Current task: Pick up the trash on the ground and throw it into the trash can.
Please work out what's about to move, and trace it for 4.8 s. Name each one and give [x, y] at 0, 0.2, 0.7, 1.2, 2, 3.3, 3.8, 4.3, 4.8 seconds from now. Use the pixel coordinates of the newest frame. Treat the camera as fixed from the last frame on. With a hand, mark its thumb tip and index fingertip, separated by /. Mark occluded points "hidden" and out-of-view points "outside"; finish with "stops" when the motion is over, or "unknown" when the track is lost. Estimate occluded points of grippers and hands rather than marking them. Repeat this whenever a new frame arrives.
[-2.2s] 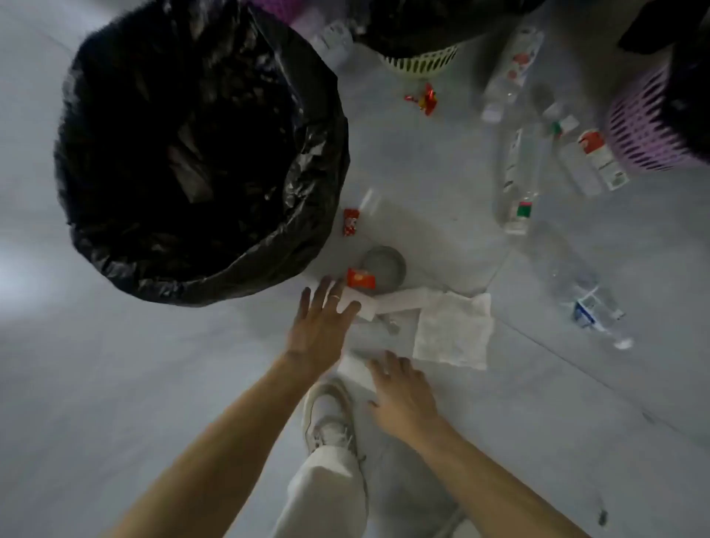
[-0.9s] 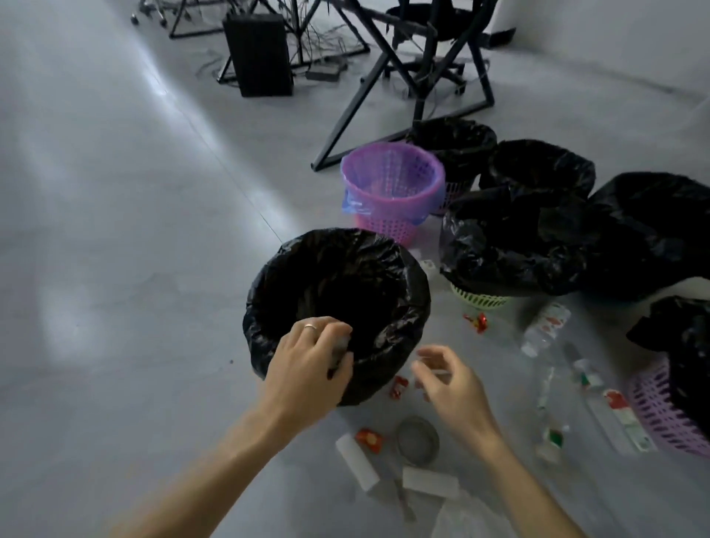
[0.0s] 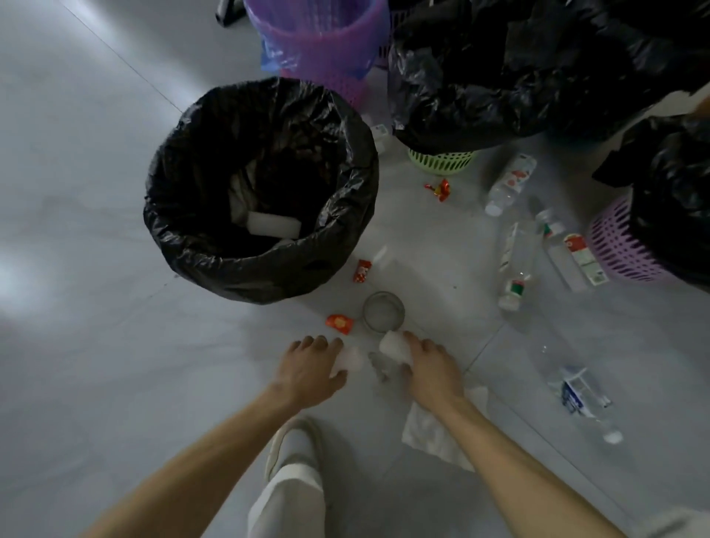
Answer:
white foam block: [347, 359] [351, 324] [215, 159] [272, 244] [272, 244] hidden hidden hidden hidden
white foam block: [396, 347] [414, 313] [297, 132] [304, 246] [304, 246] hidden hidden hidden hidden
orange snack wrapper: [339, 323] [339, 323] [339, 323] [350, 340] [359, 348] [264, 223] [264, 223] [264, 223] hidden
white paper tissue: [442, 430] [442, 430] [442, 430] [442, 430] [432, 400] [280, 238] stops
small red candy wrapper: [362, 271] [362, 271] [362, 271] [362, 271] [362, 271] [362, 271] [362, 271] [375, 338] [271, 174]
roll of tape: [383, 312] [383, 312] [383, 312] [383, 312] [383, 312] [383, 312] [383, 312] [438, 350] [349, 174]
left hand: [346, 367]/[341, 339] [359, 335]/[351, 299] [226, 154]/[195, 141] [365, 334]/[365, 324] [370, 348]/[372, 345] [389, 309]/[405, 290] [364, 297]/[375, 270] [370, 340]/[368, 337] [258, 182]/[258, 165]
right hand: [407, 361]/[408, 326] [409, 319]/[414, 307] [299, 135]/[316, 106] [418, 363]/[431, 344] [427, 378]/[424, 384] [430, 324]/[432, 304] [418, 358]/[400, 318] [436, 362]/[439, 360] [348, 183]/[343, 185]

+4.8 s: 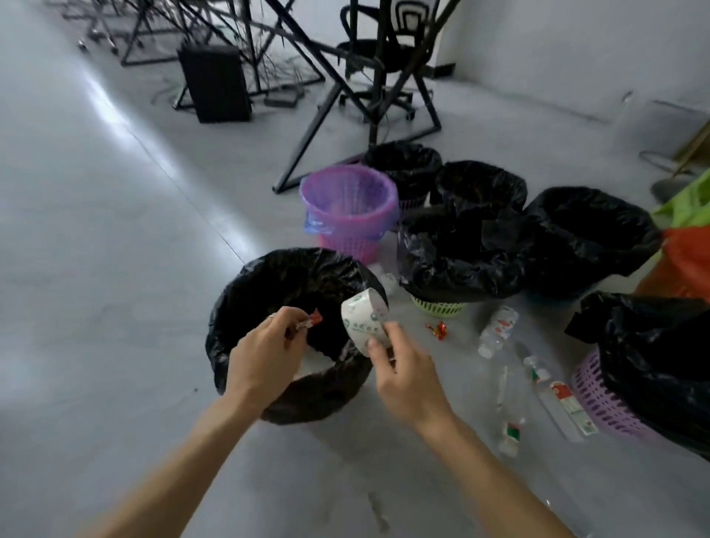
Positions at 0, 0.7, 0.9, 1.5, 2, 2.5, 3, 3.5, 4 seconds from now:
blue trash can with black liner: [295, 333] [295, 333] [295, 333] [295, 333] [295, 333] [295, 333] [282, 346] [232, 349] [208, 365]
small red candy wrapper: [312, 319] [280, 376] [280, 376] [280, 376] [280, 376] hidden hidden hidden hidden
roll of tape: [366, 319] [312, 348] [312, 348] [312, 348] [312, 348] [312, 348] hidden hidden hidden
small clear plastic piece: [391, 391] [391, 391] [391, 391] [401, 421] [412, 455] [278, 316] hidden hidden hidden
clear bottle with blue label: outside outside outside outside [450, 493] [371, 287] [246, 364] stops
left hand: [304, 327]/[307, 315] [425, 386]/[434, 364] [455, 441]/[459, 417] [397, 412]/[404, 392] [400, 455]/[413, 451] [282, 312]/[274, 289] [259, 393]/[233, 399] [240, 373]/[235, 349] [359, 320]/[369, 295]
right hand: [371, 337]/[367, 336] [501, 461]/[501, 434] [543, 496]/[559, 476] outside/[488, 504] [437, 449]/[460, 444] [351, 294]/[389, 270] [313, 377]/[330, 340] [283, 359]/[292, 328] [399, 335]/[410, 318]

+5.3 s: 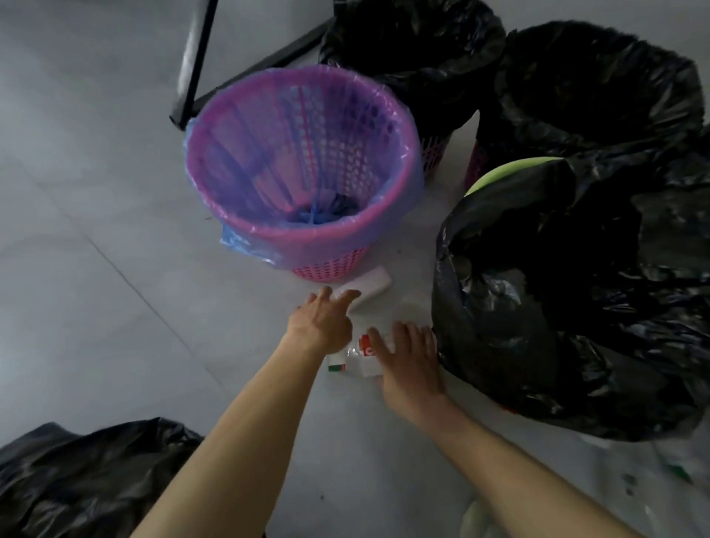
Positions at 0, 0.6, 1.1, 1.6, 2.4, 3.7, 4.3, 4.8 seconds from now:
blue trash can with black liner: [94, 483] [94, 483] [94, 483] outside [244, 456] [260, 420] stops
white foam block: [366, 285] [340, 327] [3, 452] outside outside hidden hidden hidden
clear bottle with red label: [368, 354] [374, 390] [265, 426] [327, 527] stops
clear bottle with red label: [630, 516] [630, 516] [630, 516] [630, 516] [630, 516] [630, 516] outside outside
left hand: [347, 317]/[359, 286] [325, 351]/[320, 319] outside outside [102, 532]/[133, 439] outside outside outside
right hand: [392, 407]/[379, 353] [397, 423]/[383, 362] [234, 444]/[261, 435] outside outside/[368, 426] outside outside outside

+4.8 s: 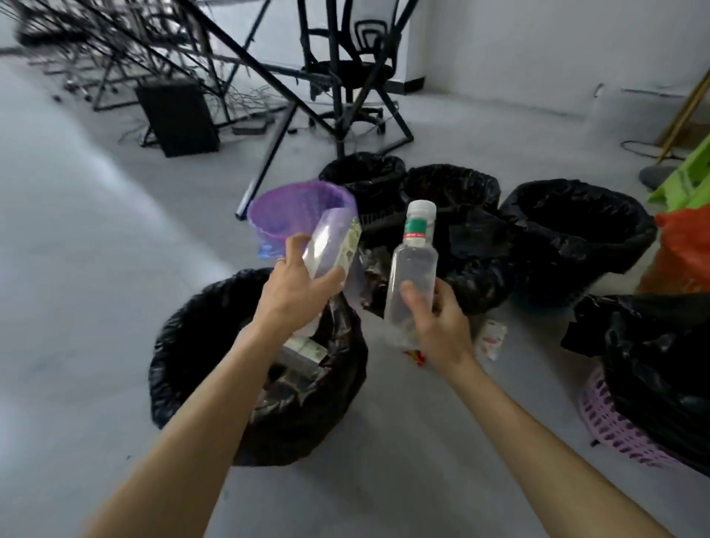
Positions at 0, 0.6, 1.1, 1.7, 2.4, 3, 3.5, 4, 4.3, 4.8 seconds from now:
clear bottle with red label: [327, 255] [251, 389] [251, 389] [251, 389] [251, 389] [251, 389] [251, 389] [251, 389] hidden hidden
clear bottle with red label: [412, 280] [277, 361] stops
bottle with colorful white label: [490, 339] [490, 339] [490, 339] [490, 339] [437, 402] [437, 430] [431, 438] [416, 323] [310, 305] [143, 324]
shiny red and gold wrapper: [415, 357] [415, 357] [415, 357] [415, 357] [415, 357] hidden hidden [468, 313] [373, 306] [291, 332]
left hand: [341, 269]/[313, 239] [250, 318]/[243, 316] [460, 376]/[456, 367] [482, 399]/[486, 369] [402, 417]/[405, 408] [397, 475]/[407, 454] [387, 460]/[397, 442] [404, 294]/[374, 267] [315, 277]/[260, 253] [213, 323]/[174, 308]
right hand: [406, 283]/[415, 280] [325, 314]/[332, 311] [483, 414]/[490, 412] [498, 457]/[522, 420] [516, 404]/[515, 408] [492, 376]/[486, 354] [458, 410]/[456, 407] [443, 332]/[435, 326] [361, 312]/[352, 316] [290, 313]/[302, 291]

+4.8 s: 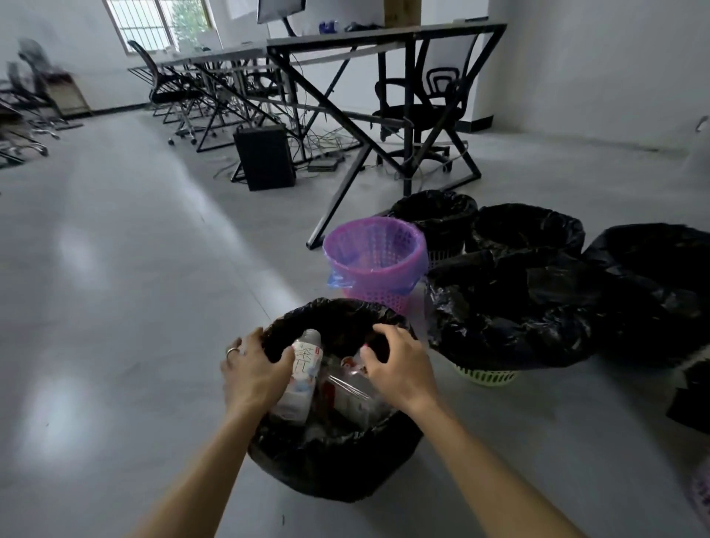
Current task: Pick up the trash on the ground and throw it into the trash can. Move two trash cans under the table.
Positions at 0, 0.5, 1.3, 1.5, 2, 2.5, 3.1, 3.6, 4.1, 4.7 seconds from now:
blue trash can with black liner: [335, 399] [298, 386] [255, 340] [263, 341] [285, 354] [91, 349] outside outside outside [12, 5]
green trash can with black liner: [510, 313] [510, 313] [498, 311] [499, 317] [507, 386] outside outside outside outside outside
shiny red and gold wrapper: [357, 362] [272, 312] stops
left hand: [292, 347]/[258, 329] [225, 404]/[222, 397] [249, 359]/[213, 386] [255, 362]/[219, 385] [279, 399]/[281, 398] outside/[1, 441] outside outside outside outside
right hand: [364, 345]/[374, 323] [361, 367]/[378, 369] [481, 318]/[483, 331] [483, 332]/[484, 337] [534, 462]/[527, 459] outside unknown

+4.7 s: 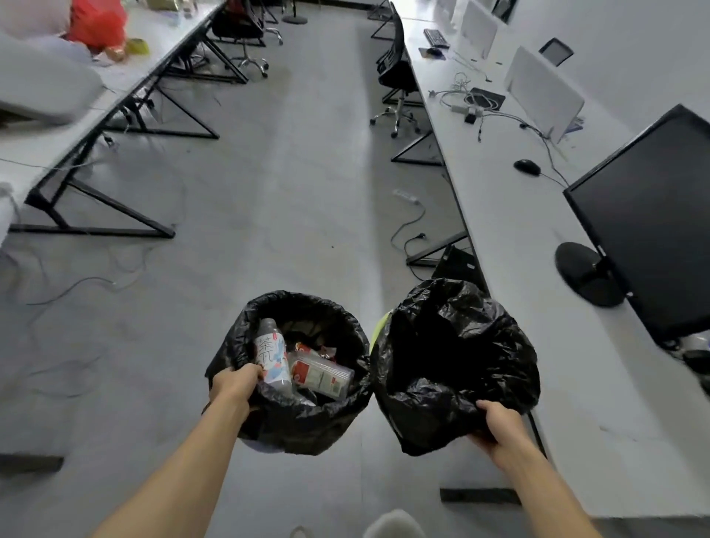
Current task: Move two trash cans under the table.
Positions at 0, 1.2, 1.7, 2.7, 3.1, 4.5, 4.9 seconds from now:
blue trash can with black liner: [291, 372] [348, 186] [372, 226] [387, 162] hidden hidden hidden
green trash can with black liner: [455, 364] [420, 224] [414, 257] [399, 185] [362, 115] [325, 30] [334, 25]
left hand: [264, 374]/[254, 373] [339, 184]/[334, 191] [356, 228]/[352, 230] [380, 172]/[371, 180] [324, 114]/[322, 112] [308, 34]/[308, 36] [318, 21]/[311, 29]
right hand: [478, 408]/[473, 407] [430, 229]/[433, 237] [414, 264]/[418, 273] [415, 189]/[422, 197] [392, 110]/[397, 119] [342, 25]/[346, 35] [354, 29]/[354, 30]

